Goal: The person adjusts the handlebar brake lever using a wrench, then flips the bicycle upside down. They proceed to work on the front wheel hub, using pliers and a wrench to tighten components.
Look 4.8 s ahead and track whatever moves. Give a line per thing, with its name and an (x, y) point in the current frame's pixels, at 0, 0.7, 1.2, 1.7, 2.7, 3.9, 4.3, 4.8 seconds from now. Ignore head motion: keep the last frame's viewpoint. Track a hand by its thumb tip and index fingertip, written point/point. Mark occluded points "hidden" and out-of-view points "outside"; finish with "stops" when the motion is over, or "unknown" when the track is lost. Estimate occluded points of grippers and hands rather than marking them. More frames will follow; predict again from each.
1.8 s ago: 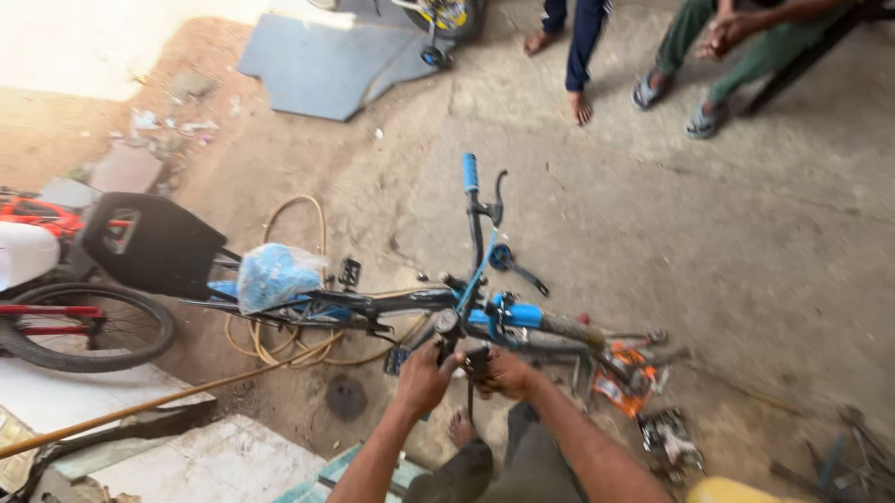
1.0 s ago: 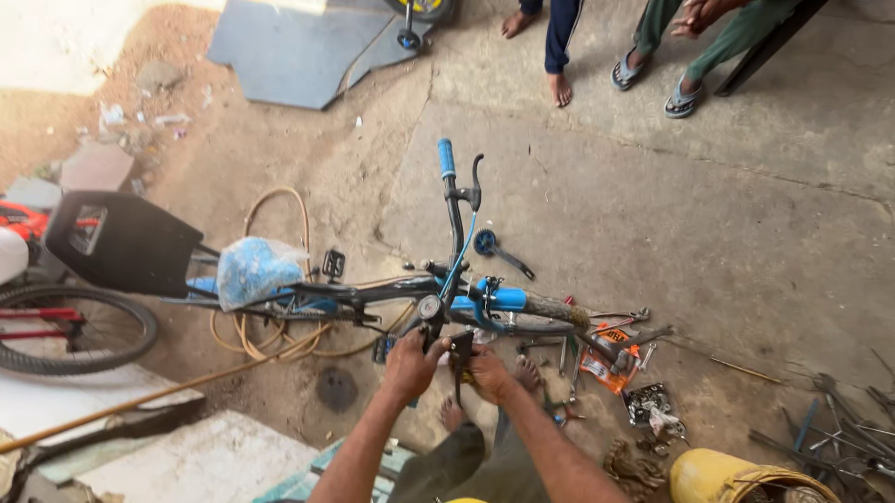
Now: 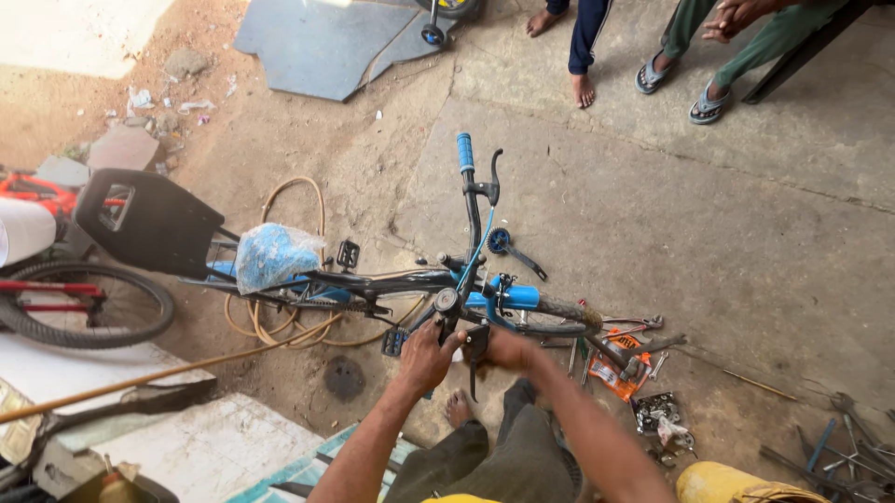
yellow-handled pliers: (456, 366) (460, 365) (454, 371) (477, 371) (461, 363) stops
right hand: (466, 352)/(465, 356) (458, 352)/(453, 354) (456, 354)/(452, 350) (471, 345)/(466, 358) (463, 347)/(458, 350) (450, 342)/(446, 345) (449, 347)/(445, 349) (451, 346)/(447, 342)

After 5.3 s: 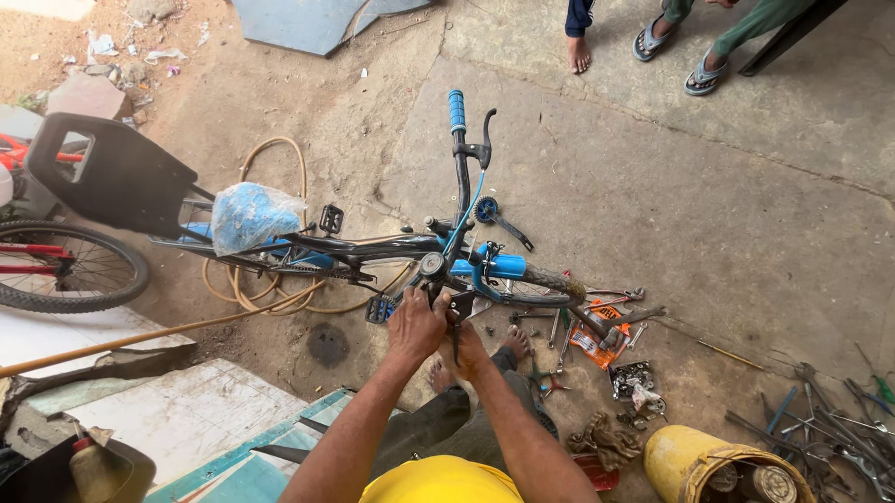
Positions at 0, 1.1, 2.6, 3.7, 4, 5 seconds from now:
blue and black child's bicycle: (378, 250) (385, 234) (383, 229) (386, 235) (387, 236) (389, 244)
yellow-handled pliers: hidden (445, 329) (466, 311) (453, 320) (440, 329) (473, 326)
left hand: (446, 294)/(426, 301) (427, 286)/(421, 294) (439, 291)/(423, 287) (430, 275)/(428, 288) (432, 273)/(428, 284) (457, 305)/(430, 290)
right hand: (445, 316)/(432, 307) (444, 314)/(439, 314) (455, 294)/(446, 291) (445, 309)/(442, 308) (441, 314)/(434, 311) (475, 298)/(464, 297)

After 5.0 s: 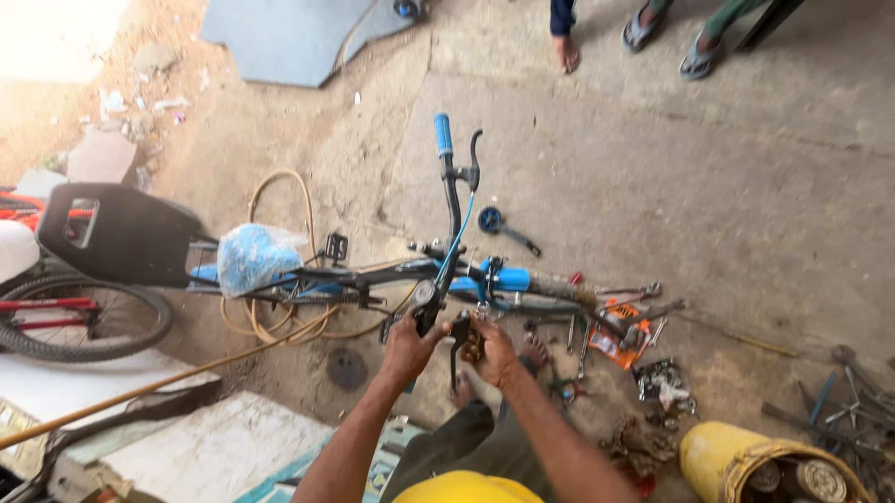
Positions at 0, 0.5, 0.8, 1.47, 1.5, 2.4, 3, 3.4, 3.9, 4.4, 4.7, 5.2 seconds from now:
yellow-handled pliers: (473, 345) (454, 356) (453, 358) (452, 355) (453, 355) (471, 355) (456, 364) (455, 359) (484, 354) hidden hidden hidden
left hand: (451, 326)/(424, 315) (456, 326)/(423, 311) (455, 326)/(423, 306) (455, 327)/(427, 311) (455, 327)/(427, 310) (468, 338)/(411, 288) (467, 327)/(423, 297) (462, 326)/(435, 313) (463, 330)/(433, 315) (460, 329)/(437, 312) (458, 329)/(436, 301) (455, 324)/(432, 309)
right hand: (470, 317)/(460, 317) (456, 333)/(455, 335) (459, 323)/(452, 335) (453, 322)/(452, 337) (453, 321)/(452, 337) (466, 332)/(459, 339) (460, 344)/(453, 337) (458, 348)/(450, 346) (477, 343)/(471, 342) (457, 285)/(449, 285) (436, 304)/(420, 291) (445, 307)/(417, 297)

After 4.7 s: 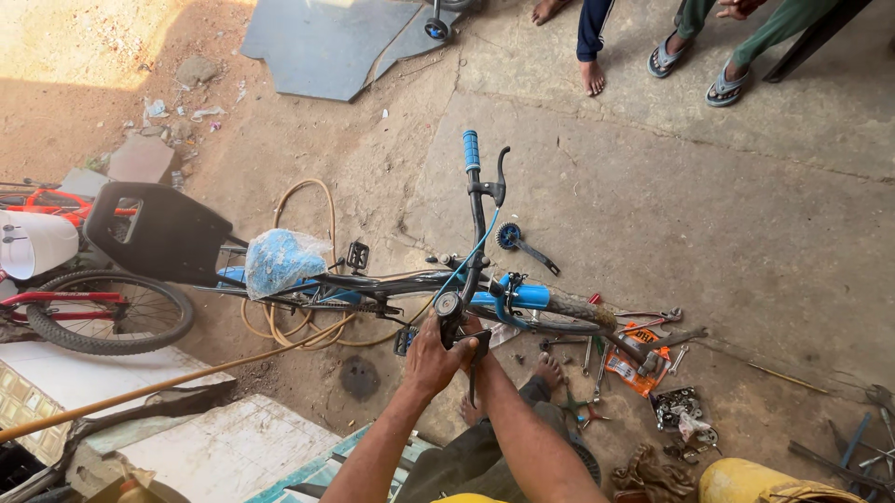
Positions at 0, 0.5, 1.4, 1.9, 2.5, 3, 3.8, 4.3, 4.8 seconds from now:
blue and black child's bicycle: (397, 285) (394, 281) (391, 278) (391, 283) (392, 269) (388, 273) (400, 269) stops
yellow-handled pliers: hidden hidden hidden (496, 355) (515, 332) (504, 336) (471, 349) (475, 351) (479, 340)
left hand: (475, 341)/(453, 311) (472, 336)/(449, 318) (470, 333)/(446, 318) (470, 335)/(443, 316) (479, 357)/(422, 294) (460, 343)/(425, 293) (474, 310)/(443, 315) (471, 318)/(441, 324) (470, 321)/(438, 320)
right hand: (452, 313)/(436, 299) (461, 316)/(432, 304) (449, 318)/(422, 321) (484, 342)/(487, 359) (513, 326)/(509, 330) (505, 338)/(500, 339) (471, 336)/(464, 330) (474, 346)/(467, 346) (471, 335)/(464, 334)

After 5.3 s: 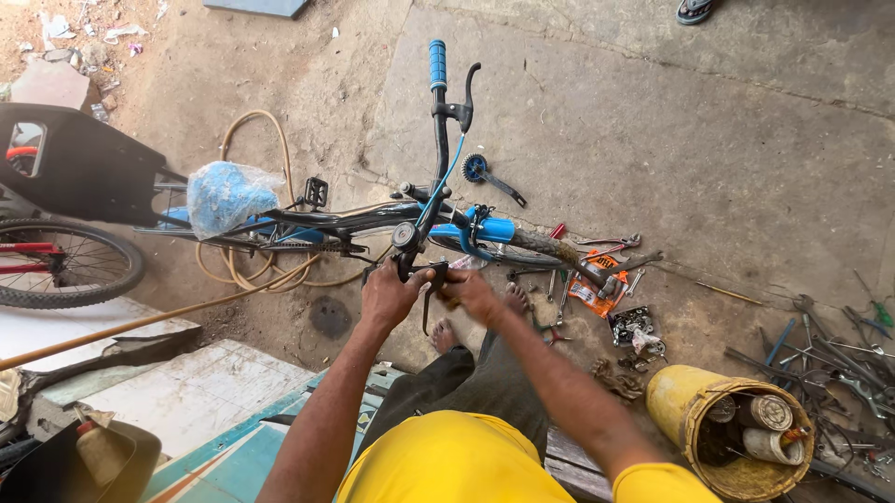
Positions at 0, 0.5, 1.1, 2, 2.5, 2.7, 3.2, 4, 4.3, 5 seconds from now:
yellow-handled pliers: (446, 292) (441, 298) (427, 296) (437, 298) (459, 277) (452, 283) (434, 296) (424, 297) (451, 278) (440, 292)
right hand: (439, 282)/(432, 285) (438, 280)/(428, 274) (429, 281)/(423, 271) (437, 287)/(428, 278) (455, 288)/(453, 292) (438, 278)/(437, 287) (437, 290)/(428, 287) (425, 287)/(418, 283) (447, 279)/(438, 283) (432, 288)/(427, 292)

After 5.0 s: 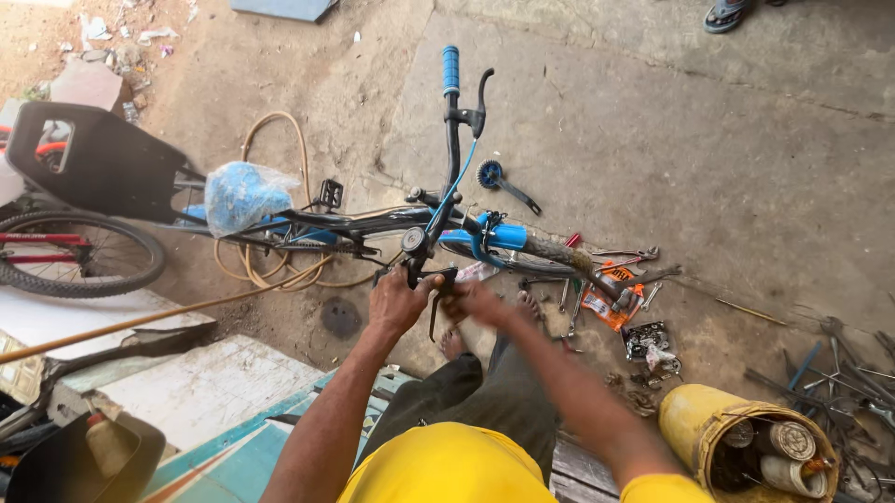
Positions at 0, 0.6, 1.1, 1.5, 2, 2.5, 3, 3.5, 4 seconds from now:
yellow-handled pliers: (450, 302) (425, 310) (458, 291) (468, 298) (485, 290) (480, 307) (455, 308) (435, 309) (469, 274)
left hand: (440, 276)/(407, 280) (437, 274)/(406, 279) (439, 278)/(407, 283) (451, 292)/(406, 263) (446, 307)/(399, 262) (449, 293)/(400, 256) (422, 267)/(406, 256) (421, 266)/(408, 274) (427, 272)/(411, 276)
right hand: (443, 298)/(438, 302) (433, 296)/(427, 290) (457, 297)/(454, 301) (468, 293)/(462, 286) (482, 280)/(475, 278) (475, 300)/(469, 295) (451, 293)/(443, 293) (427, 290)/(423, 285) (466, 284)/(441, 278)

